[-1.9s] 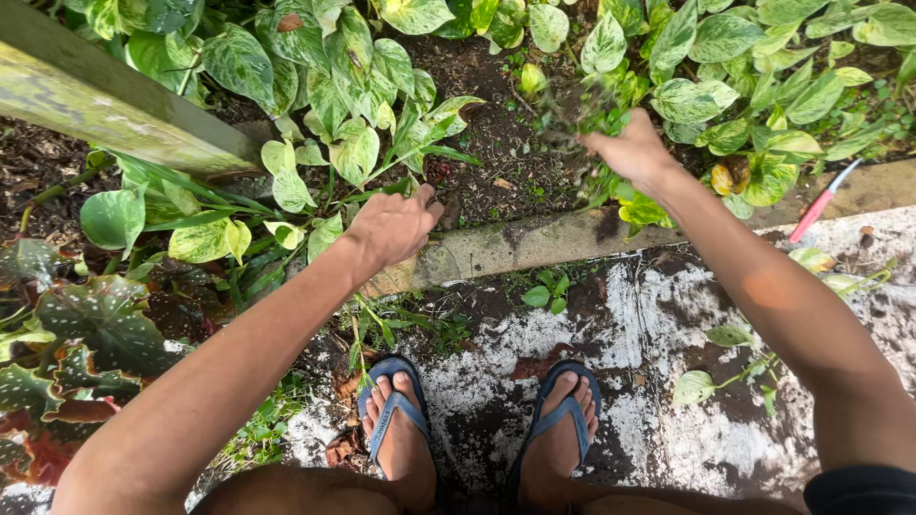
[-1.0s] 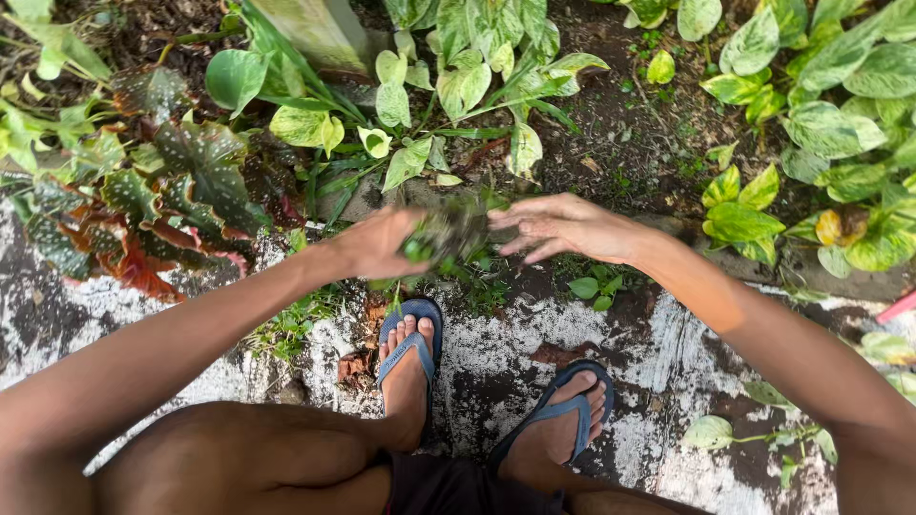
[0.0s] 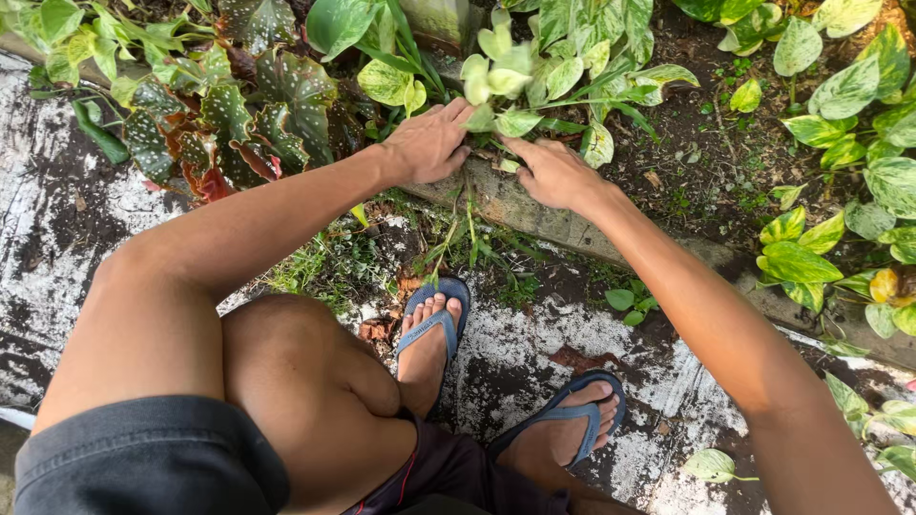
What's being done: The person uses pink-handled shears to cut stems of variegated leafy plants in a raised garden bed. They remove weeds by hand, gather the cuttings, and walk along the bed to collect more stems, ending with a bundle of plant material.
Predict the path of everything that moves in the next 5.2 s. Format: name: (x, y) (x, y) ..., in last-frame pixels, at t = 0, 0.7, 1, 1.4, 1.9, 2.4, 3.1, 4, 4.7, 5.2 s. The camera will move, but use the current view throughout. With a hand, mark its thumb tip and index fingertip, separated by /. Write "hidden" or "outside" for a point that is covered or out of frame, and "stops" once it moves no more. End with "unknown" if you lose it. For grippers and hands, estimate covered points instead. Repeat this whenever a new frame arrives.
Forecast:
long-bladed grassy weed: (465, 114) (465, 114) (465, 114) (460, 99) (466, 113) (463, 118) (468, 125) (472, 116) (456, 123) (395, 166)
left hand: (460, 153)/(479, 115) (470, 180)/(479, 159) (470, 179)/(491, 143) (460, 139)/(463, 113) (439, 142)/(462, 128) (440, 149)/(445, 146) (437, 157)/(449, 141) (437, 159)/(438, 139) (431, 160)/(429, 146) (413, 203)/(433, 183)
right hand: (523, 175)/(508, 136) (514, 176)/(517, 122) (520, 179)/(520, 128) (519, 177)/(520, 123) (533, 173)/(526, 136) (521, 169)/(524, 131) (522, 178)/(527, 148) (527, 190)/(522, 158) (521, 183)/(521, 153) (504, 185)/(495, 158)

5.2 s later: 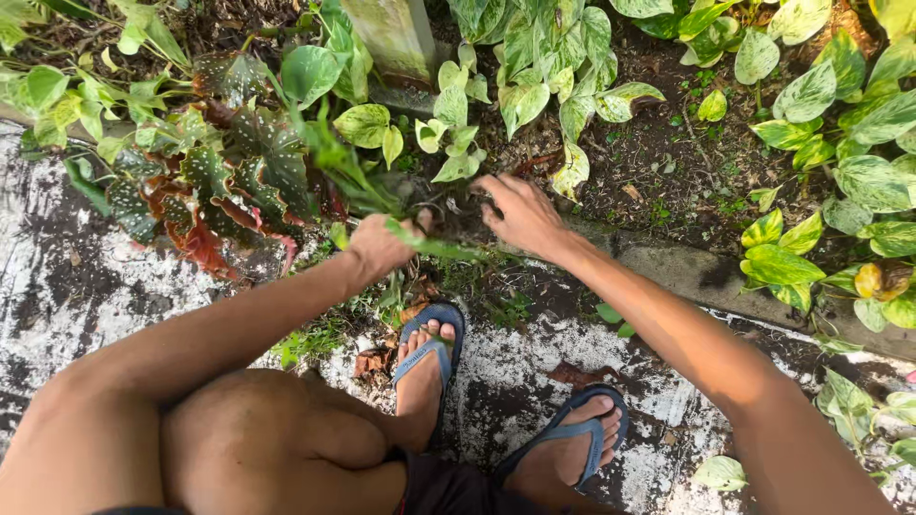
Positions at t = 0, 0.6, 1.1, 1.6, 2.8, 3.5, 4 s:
pink-handled garden knife: (912, 378) (912, 378) (912, 378) (912, 378) outside outside outside
long-bladed grassy weed: (375, 200) (298, 273) (329, 312) (329, 312) (329, 312) hidden hidden
left hand: (397, 233)/(416, 212) (277, 322)/(275, 303) (411, 258)/(403, 246) (489, 266)/(470, 249) (606, 177)/(564, 168) (854, 218)/(837, 217) outside
right hand: (483, 210)/(472, 184) (483, 238)/(472, 221) (502, 224)/(494, 206) (684, 211)/(685, 171) outside outside outside

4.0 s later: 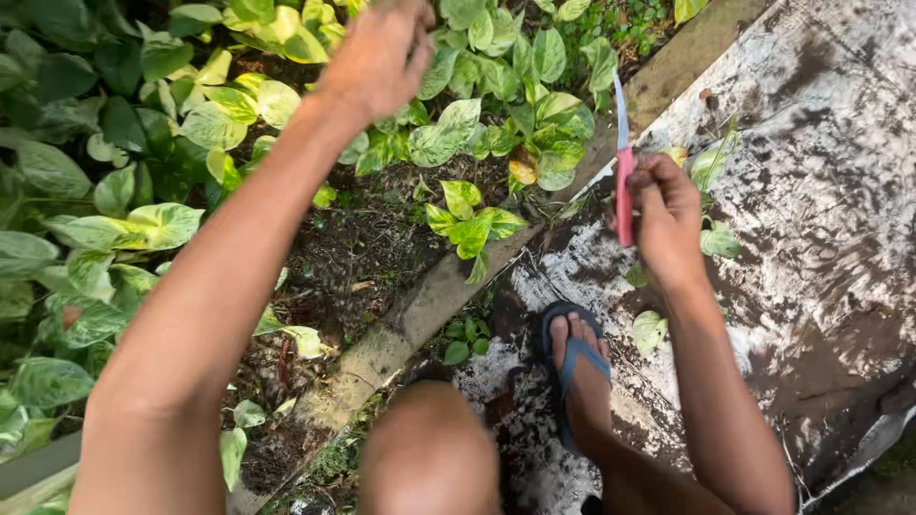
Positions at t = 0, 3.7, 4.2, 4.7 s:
pink-handled garden knife: (624, 160) (597, 63) outside outside
right hand: (643, 179)/(628, 182) (591, 105)/(579, 100) (570, 56)/(565, 49) outside

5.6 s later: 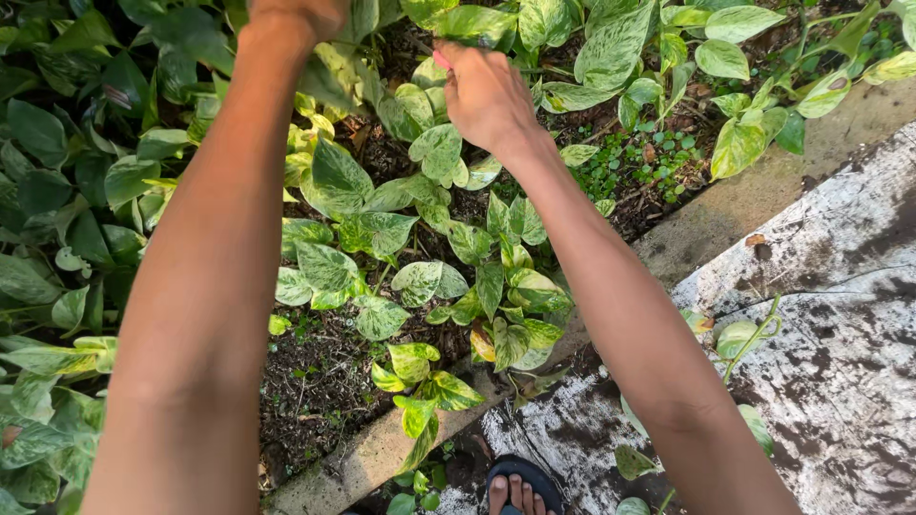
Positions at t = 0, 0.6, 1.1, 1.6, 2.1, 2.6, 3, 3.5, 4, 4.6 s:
pink-handled garden knife: (441, 59) (446, 28) (431, 27) hidden hidden hidden hidden outside (566, 342) outside
leafy pothos cutting: (343, 26) outside outside outside outside outside outside (335, 8) (553, 447) outside
left hand: outside/(336, 10) (368, 30)/(360, 15) (350, 15)/outside (329, 13)/outside (347, 12)/(324, 11) (338, 14)/(324, 12) outside outside unknown
right hand: (456, 84)/(434, 44) (465, 54)/outside (433, 50)/(429, 28) (409, 54)/(403, 36) (409, 51)/(398, 42) (400, 56)/(397, 74) (402, 60)/(403, 77) (399, 38)/(384, 18) (501, 361)/(501, 326) outside

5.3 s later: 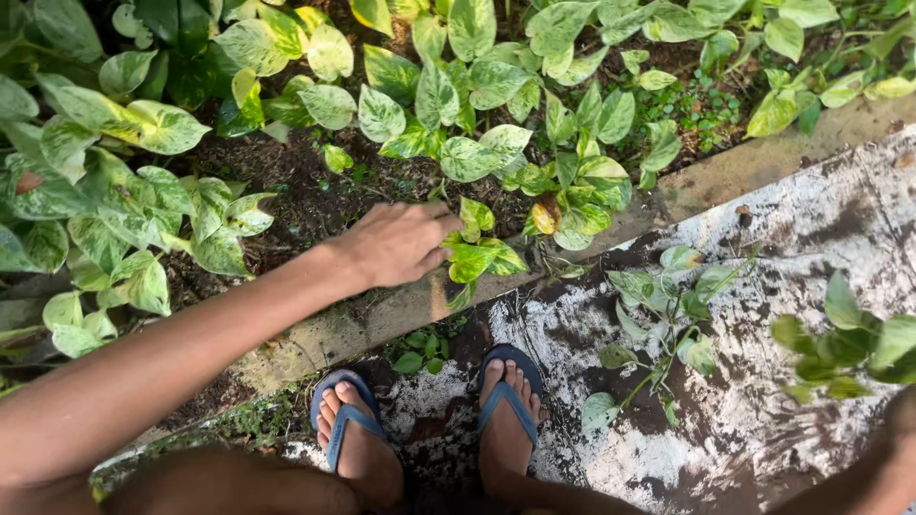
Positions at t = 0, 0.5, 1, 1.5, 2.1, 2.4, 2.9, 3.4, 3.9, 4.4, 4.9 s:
pink-handled garden knife: (777, 323) (700, 315) (439, 234) (405, 205) (398, 201) (389, 203) (382, 205) (379, 211) (382, 208) (342, 205) (170, 146)
leafy pothos cutting: (844, 348) (606, 342) stops
variegated pothos vine stem: hidden hidden hidden hidden hidden outside outside outside outside (5, 129) outside
left hand: (444, 256)/(458, 228) (407, 245)/(406, 219) (204, 194)/(198, 169) (128, 227)/(83, 190) (41, 183)/outside (56, 197)/(42, 203) (3, 206)/outside outside outside outside outside
right hand: (848, 359)/(845, 352) (696, 333)/(702, 318) (467, 251)/(453, 233) (411, 227)/(398, 221) (403, 223)/(396, 220) (393, 222)/(387, 220) (387, 224)/(382, 222) (384, 228)/(379, 227) (388, 227)/(384, 226) (347, 223)/(344, 222) (183, 167)/(195, 172)

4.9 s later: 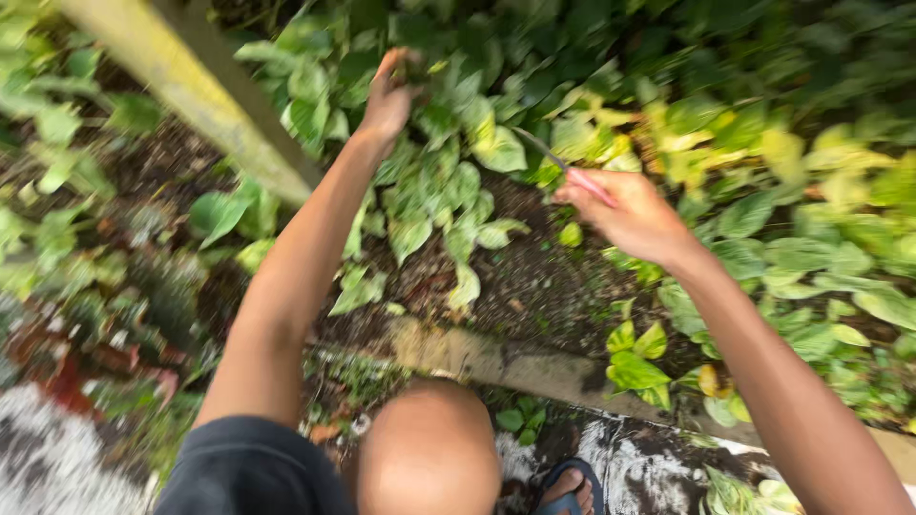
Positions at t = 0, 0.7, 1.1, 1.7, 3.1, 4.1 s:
pink-handled garden knife: (572, 175) (589, 62) (522, 57) (481, 40) (444, 84) (442, 112)
variegated pothos vine stem: (415, 69) (374, 83) (370, 70) (318, 30) (304, 25) (311, 44)
left hand: (417, 79)/(405, 34) (417, 113)/(365, 46) (387, 93)/(380, 51) (336, 27)/(363, 47) (352, 18)/(359, 23) (360, 61)/(358, 58)
right hand: (574, 191)/(563, 195) (584, 89)/(593, 109) (519, 71)/(512, 93) (472, 45)/(464, 60) (436, 93)/(424, 102) (440, 122)/(437, 116)

